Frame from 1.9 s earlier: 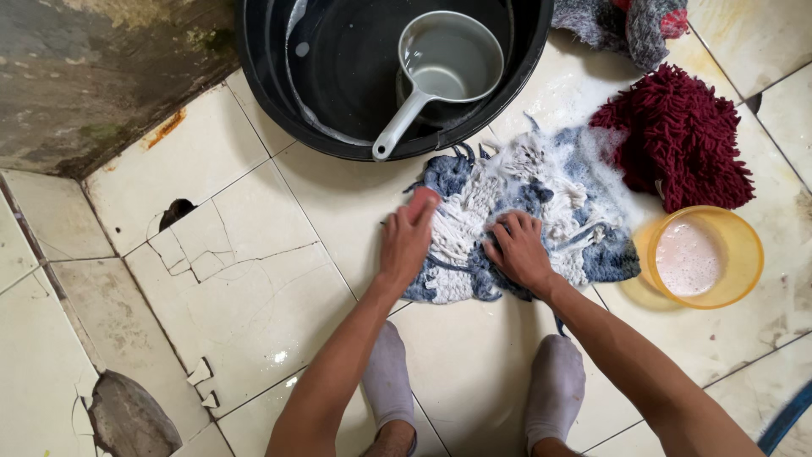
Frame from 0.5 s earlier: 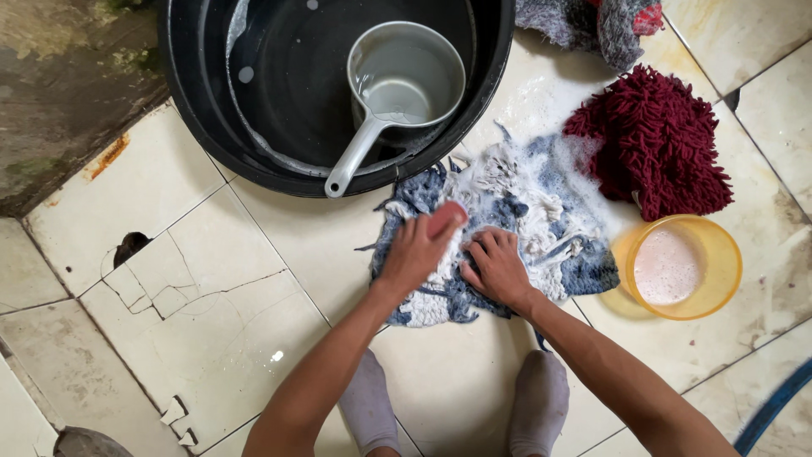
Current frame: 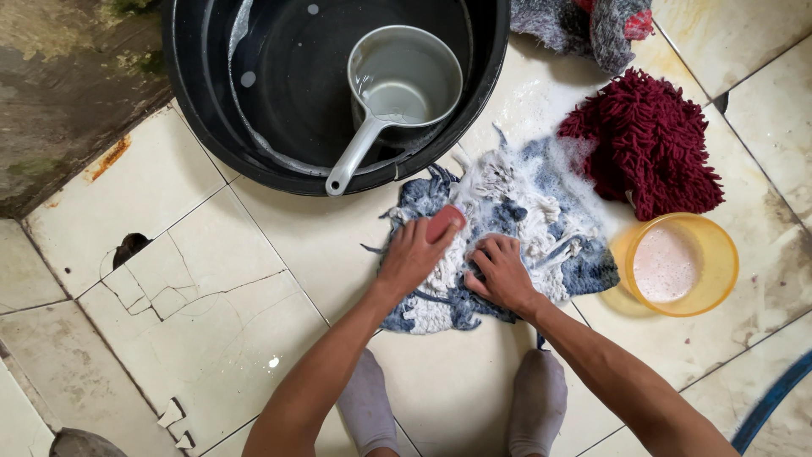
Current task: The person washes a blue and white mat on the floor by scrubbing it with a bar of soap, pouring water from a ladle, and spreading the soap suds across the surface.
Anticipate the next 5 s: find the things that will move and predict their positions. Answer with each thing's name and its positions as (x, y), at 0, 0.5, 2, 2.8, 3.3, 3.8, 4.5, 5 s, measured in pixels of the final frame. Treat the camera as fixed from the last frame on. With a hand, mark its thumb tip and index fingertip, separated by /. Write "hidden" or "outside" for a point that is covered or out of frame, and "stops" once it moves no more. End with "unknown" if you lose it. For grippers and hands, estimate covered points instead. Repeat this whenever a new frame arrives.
reddish-pink scrubbing bar: (443, 223) (451, 225) (445, 221) (422, 185) (419, 188) (426, 192) (453, 222) (457, 222)
left hand: (439, 247)/(454, 220) (449, 249)/(462, 221) (444, 242)/(460, 215) (428, 209)/(437, 178) (428, 212)/(432, 182) (435, 218)/(442, 189) (451, 243)/(468, 218) (457, 245)/(471, 218)
right hand: (468, 275)/(472, 256) (466, 243)/(477, 212) (470, 241)/(484, 221) (468, 238)/(482, 217) (468, 238)/(482, 218) (468, 239)/(481, 219) stops

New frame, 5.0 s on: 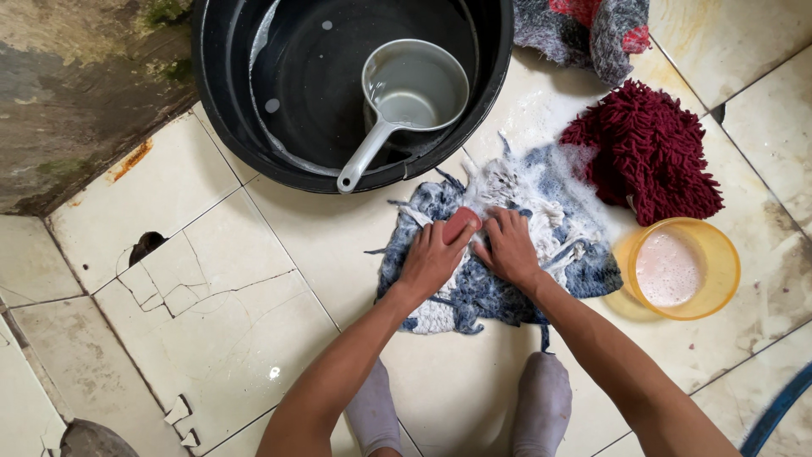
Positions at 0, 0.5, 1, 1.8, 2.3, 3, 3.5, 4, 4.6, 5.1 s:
reddish-pink scrubbing bar: (459, 226) (457, 228) (456, 228) (431, 200) (430, 205) (422, 197) (426, 201) (420, 195) (434, 194) (429, 201)
left hand: (459, 249)/(473, 222) (453, 249)/(468, 223) (454, 250)/(469, 224) (437, 227)/(444, 197) (435, 231)/(448, 202) (430, 220)/(438, 191) (433, 226)/(440, 195) (429, 220)/(434, 190) (439, 219)/(446, 190) (431, 226)/(445, 196)

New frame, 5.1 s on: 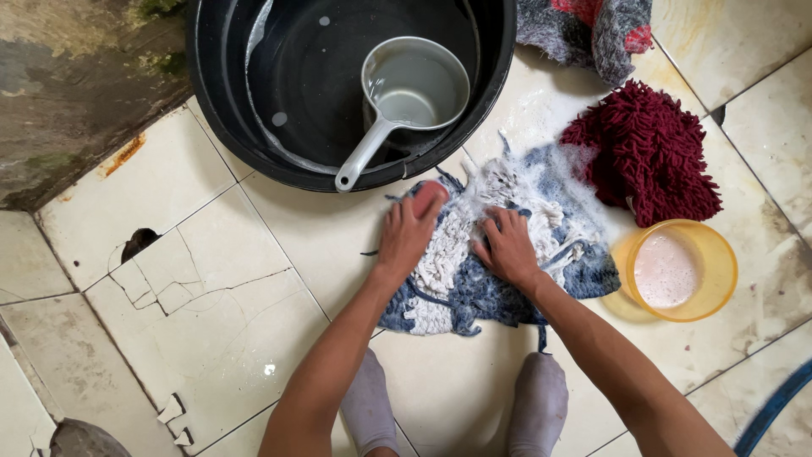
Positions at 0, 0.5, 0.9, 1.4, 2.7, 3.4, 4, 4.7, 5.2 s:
reddish-pink scrubbing bar: (428, 199) (443, 220) (453, 228) (451, 232) (437, 243) (398, 245) (405, 239) (403, 231) (381, 237)
left hand: (429, 225)/(444, 195) (440, 241)/(455, 213) (448, 248)/(467, 222) (450, 254)/(468, 229) (439, 268)/(452, 239) (411, 270)/(415, 240) (414, 264)/(419, 236) (411, 255)/(417, 226) (394, 259)/(393, 229)
right hand: (475, 244)/(484, 224) (476, 245)/(483, 224) (477, 244)/(483, 222) (478, 244)/(484, 223) (471, 246)/(476, 212) (452, 274)/(453, 237) (450, 292)/(449, 253) (453, 282)/(452, 249) (455, 278)/(457, 252)

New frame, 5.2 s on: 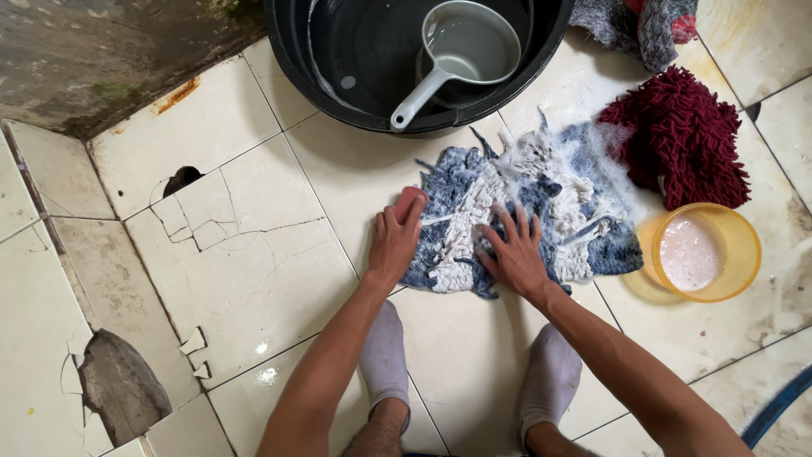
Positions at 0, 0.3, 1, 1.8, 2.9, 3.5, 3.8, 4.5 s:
reddish-pink scrubbing bar: (409, 206) (445, 248) (419, 223) (445, 253) (439, 253) (447, 256) (421, 221) (418, 215)
left hand: (419, 228)/(421, 198) (445, 268)/(458, 239) (424, 252)/(437, 222) (437, 269)/(458, 248) (434, 270)/(452, 250) (439, 272)/(458, 251) (425, 244)/(433, 214) (426, 238)/(434, 210)
right hand: (477, 251)/(481, 225) (467, 270)/(464, 250) (489, 250)/(490, 239) (465, 269)/(472, 236) (470, 270)/(475, 240) stops

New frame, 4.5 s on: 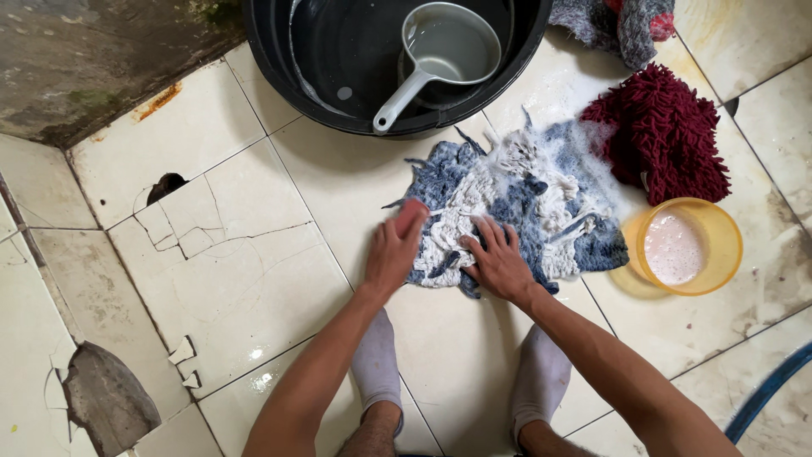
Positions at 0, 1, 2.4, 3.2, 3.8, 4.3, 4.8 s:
reddish-pink scrubbing bar: (409, 217) (406, 234) (435, 257) (408, 217) (429, 225) (425, 221) (423, 216)
left hand: (417, 241)/(424, 212) (414, 258)/(420, 229) (427, 276)/(451, 256) (413, 243)/(421, 213) (422, 247)/(445, 223) (423, 243)/(442, 218) (426, 241)/(430, 218)

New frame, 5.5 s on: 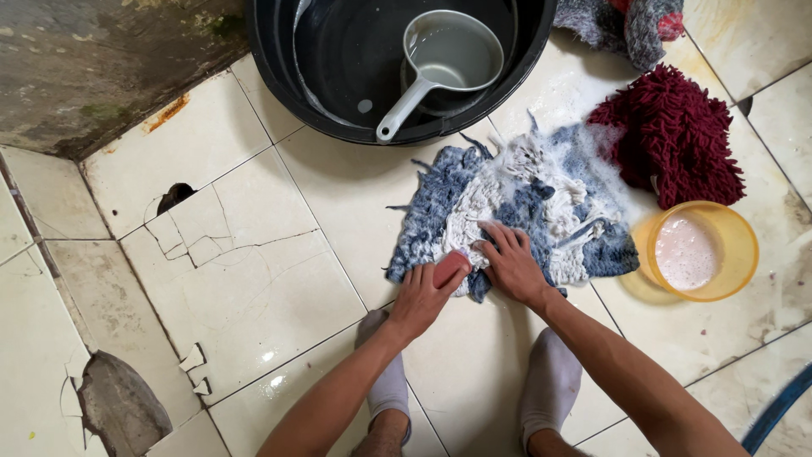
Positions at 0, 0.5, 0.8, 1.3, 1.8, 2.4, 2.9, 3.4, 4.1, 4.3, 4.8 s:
reddish-pink scrubbing bar: (449, 269) (451, 264) (405, 218) (416, 216) (427, 221) (449, 225) (461, 229) (467, 229) (441, 204) (477, 227) (482, 227)
left hand: (437, 285)/(464, 267) (441, 279)/(465, 260) (412, 241)/(420, 210) (418, 241)/(430, 213) (424, 246)/(441, 221) (442, 247)/(463, 225) (451, 248)/(474, 226) (461, 250)/(481, 227) (434, 226)/(460, 204) (475, 241)/(489, 222) (468, 246)/(495, 226)

